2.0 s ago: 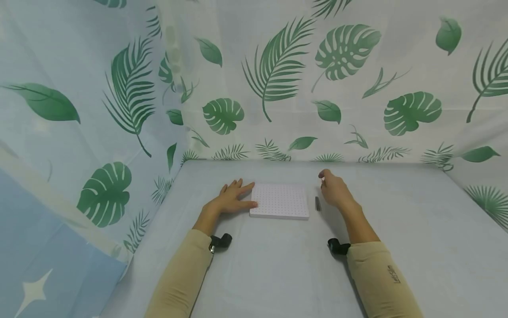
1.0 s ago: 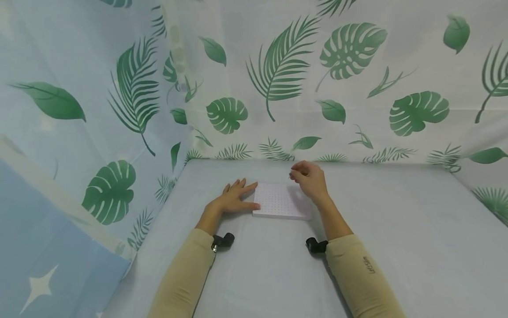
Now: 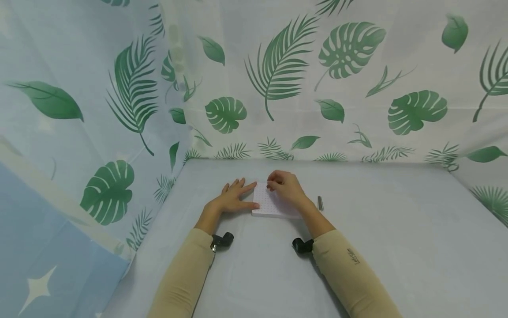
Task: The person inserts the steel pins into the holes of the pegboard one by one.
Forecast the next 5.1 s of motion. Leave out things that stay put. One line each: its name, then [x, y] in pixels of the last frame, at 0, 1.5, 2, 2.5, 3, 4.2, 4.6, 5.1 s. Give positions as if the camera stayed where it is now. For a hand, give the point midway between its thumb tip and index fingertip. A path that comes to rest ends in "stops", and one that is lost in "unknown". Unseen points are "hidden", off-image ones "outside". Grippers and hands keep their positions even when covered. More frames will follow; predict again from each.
right hand: [276, 182] [273, 187] [281, 182] [297, 174] [309, 174] [329, 191] [332, 201] [332, 201]

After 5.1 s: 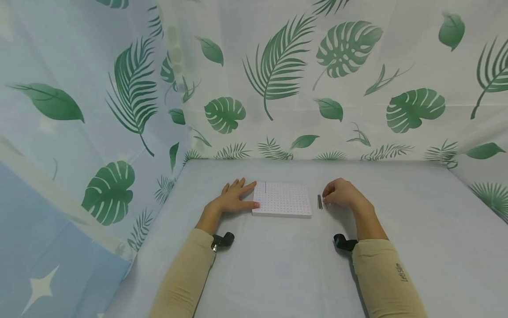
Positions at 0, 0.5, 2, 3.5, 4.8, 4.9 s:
thin steel pin: [322, 201] [325, 199] [320, 187] [286, 178] [269, 188] [269, 188]
right hand: [332, 199] [335, 198] [329, 184] [294, 175] [276, 186] [276, 186]

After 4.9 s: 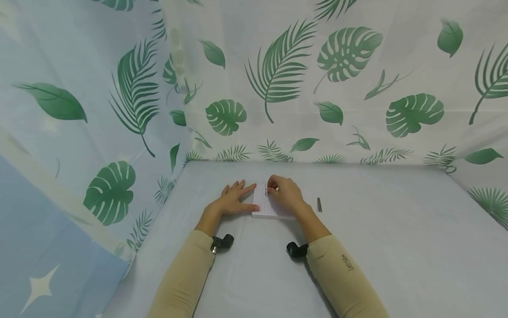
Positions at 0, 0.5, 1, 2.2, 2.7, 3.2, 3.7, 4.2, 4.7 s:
right hand: [276, 188] [276, 190] [283, 187] [321, 180] [329, 187] [330, 200] stops

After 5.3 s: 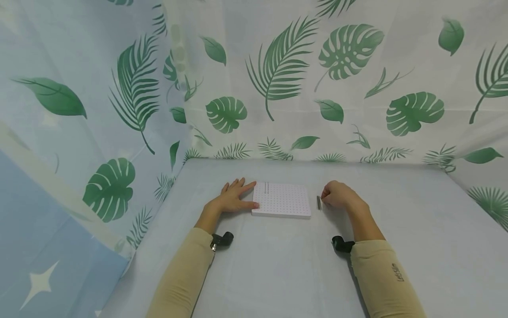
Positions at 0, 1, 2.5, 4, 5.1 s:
thin steel pin: [321, 200] [325, 192] [295, 175] [271, 187] [271, 187]
right hand: [332, 200] [335, 191] [304, 172] [279, 185] [279, 188]

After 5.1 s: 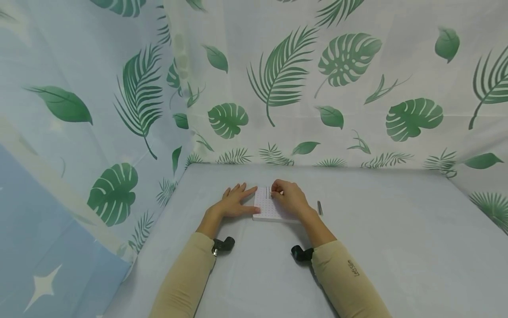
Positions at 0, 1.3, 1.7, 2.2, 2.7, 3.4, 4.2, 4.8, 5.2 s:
right hand: [280, 193] [297, 183] [311, 181] [322, 183] [328, 192] [330, 203] stops

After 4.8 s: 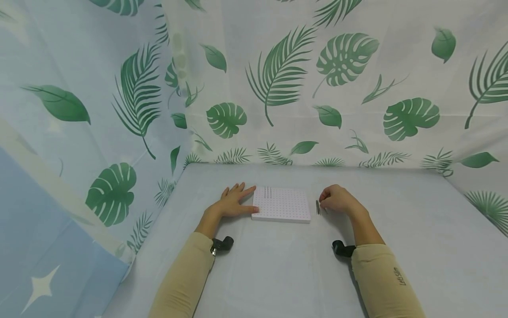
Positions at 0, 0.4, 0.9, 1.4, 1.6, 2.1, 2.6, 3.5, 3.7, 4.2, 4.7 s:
thin steel pin: [320, 206] [321, 204] [323, 201] [324, 191] [323, 183] [312, 181] [303, 182] [283, 184] [281, 187] [275, 191] [273, 192]
right hand: [328, 204] [331, 204] [333, 202] [333, 186] [330, 181] [320, 180] [311, 180] [293, 182] [289, 184] [282, 189] [281, 189]

